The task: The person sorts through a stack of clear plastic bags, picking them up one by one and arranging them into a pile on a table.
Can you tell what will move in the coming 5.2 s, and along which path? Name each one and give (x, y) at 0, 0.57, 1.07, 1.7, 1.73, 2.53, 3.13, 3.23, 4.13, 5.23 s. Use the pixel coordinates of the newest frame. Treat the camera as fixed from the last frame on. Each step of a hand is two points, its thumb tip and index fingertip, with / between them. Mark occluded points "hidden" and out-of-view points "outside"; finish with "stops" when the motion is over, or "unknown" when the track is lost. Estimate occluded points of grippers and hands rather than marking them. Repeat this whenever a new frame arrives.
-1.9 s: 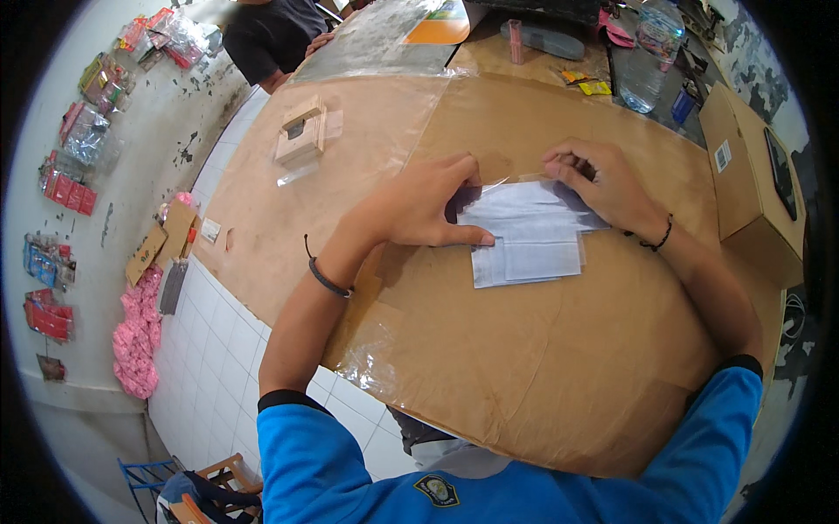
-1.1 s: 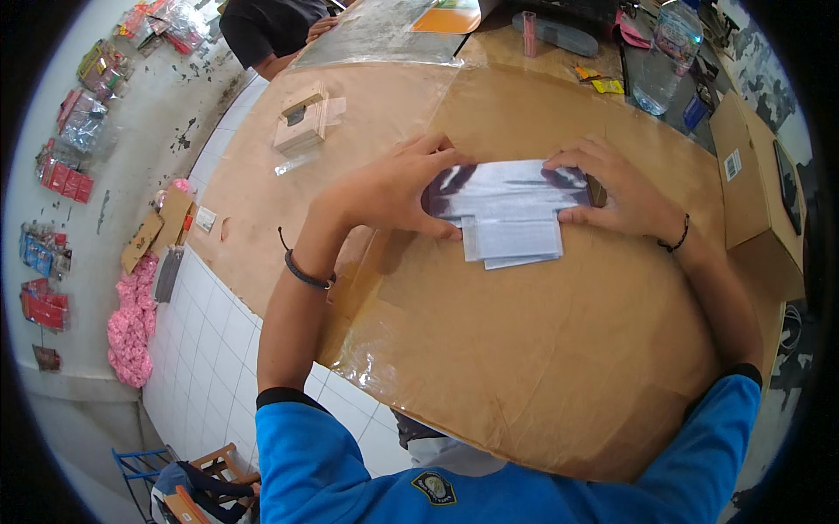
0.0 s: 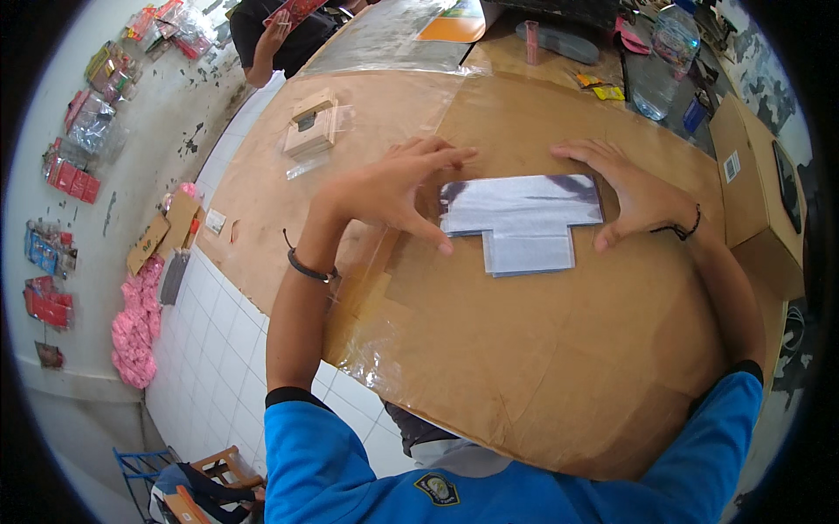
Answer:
stack of clear T-shaped plastic bags: (523, 217) (521, 190) (523, 220) (517, 220) (515, 222) (514, 228) stops
left hand: (449, 242)/(478, 152) (458, 195)/(467, 156) (455, 253)/(484, 170) (469, 229)/(485, 165) (468, 233)/(486, 160) (461, 235)/(486, 164) (462, 239)/(490, 159) (460, 230)/(485, 161) (472, 236)/(481, 186) (475, 256)/(488, 191)
right hand: (592, 251)/(561, 159) (584, 174)/(567, 160) (579, 262)/(550, 178) (571, 224)/(556, 170) (571, 230)/(556, 166) (569, 230)/(555, 187) (571, 237)/(555, 188) (574, 227)/(558, 183) (574, 231)/(551, 173) (570, 246)/(549, 178)

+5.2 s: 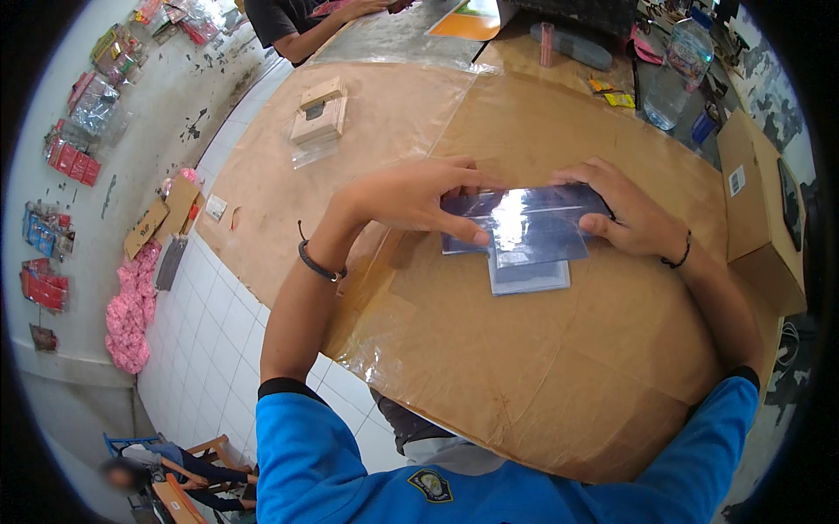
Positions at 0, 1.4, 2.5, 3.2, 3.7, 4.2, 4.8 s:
left hand: (482, 253)/(497, 190) (477, 251)/(504, 188) (498, 183)/(483, 194) (498, 236)/(508, 197) (492, 236)/(519, 194) stops
right hand: (576, 248)/(558, 180) (573, 235)/(557, 184) (578, 214)/(560, 202) (571, 241)/(556, 181) (570, 246)/(555, 189) (572, 243)/(550, 204) (569, 237)/(551, 185)

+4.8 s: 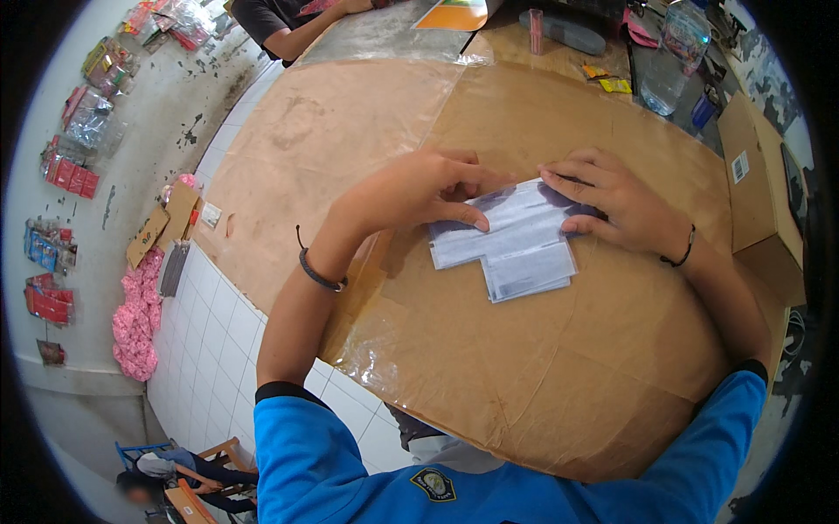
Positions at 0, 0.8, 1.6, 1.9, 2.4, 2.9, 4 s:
stack of clear T-shaped plastic bags: (519, 234) (519, 231) (499, 244) (509, 253) stops
left hand: (484, 231)/(510, 187) (453, 260)/(483, 184) (478, 208)/(463, 193) (453, 225)/(465, 199) (451, 233)/(457, 199) (478, 200)/(477, 197) (490, 154)/(490, 171)
right hand: (567, 231)/(546, 177) (569, 224)/(573, 192) (493, 205)/(479, 160) (497, 189)/(483, 161) (496, 204)/(492, 184) (509, 166)/(502, 143) (507, 180)/(486, 148)

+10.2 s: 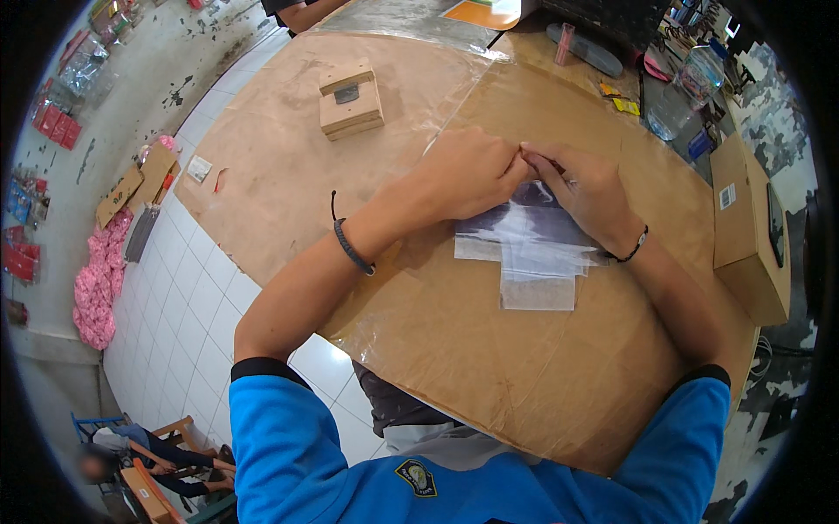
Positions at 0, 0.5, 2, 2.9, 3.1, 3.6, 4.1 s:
single clear plastic bag: (534, 228) (534, 232) (535, 226) (536, 220) (536, 220) (534, 170) (486, 154)
left hand: (516, 159)/(496, 169) (519, 169)/(502, 174) (524, 150)/(514, 175) (525, 149)/(525, 190) (526, 145)/(523, 185) (482, 139)/(467, 143) (473, 104)/(466, 121)
right hand: (533, 165)/(529, 147) (530, 164)/(535, 151) (547, 164)/(534, 141) (538, 177)/(535, 161) (535, 179)/(537, 164) (666, 66)/(653, 51) (441, 146)/(427, 42)

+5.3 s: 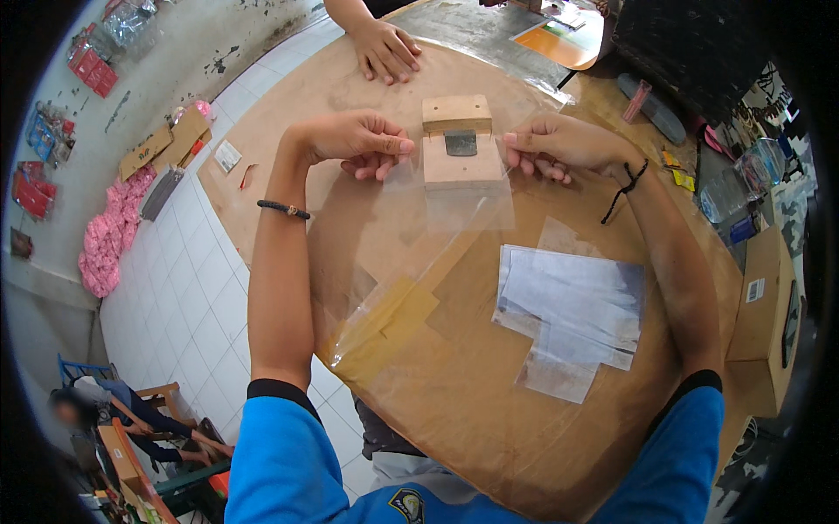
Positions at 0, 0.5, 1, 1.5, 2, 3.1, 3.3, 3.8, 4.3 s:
stack of clear T-shaped plastic bags: (569, 310) (569, 310) (569, 310) (568, 303) (602, 341) (594, 338) (594, 337) (587, 339) (595, 335)
left hand: (412, 146)/(391, 164) (412, 144)/(397, 164) (408, 143)/(394, 164) (341, 73)/(360, 111) (603, 293)/(599, 266) (599, 301)/(615, 252) (595, 299)/(609, 266) (601, 284)/(602, 258) (580, 345)/(631, 270)
right hand: (503, 137)/(520, 167) (504, 134)/(516, 163) (500, 133)/(512, 165) (555, 225)/(557, 188) (622, 300)/(632, 265) (627, 311)/(634, 275) (625, 325)/(638, 264) (602, 395)/(623, 289) (616, 354)/(632, 281)

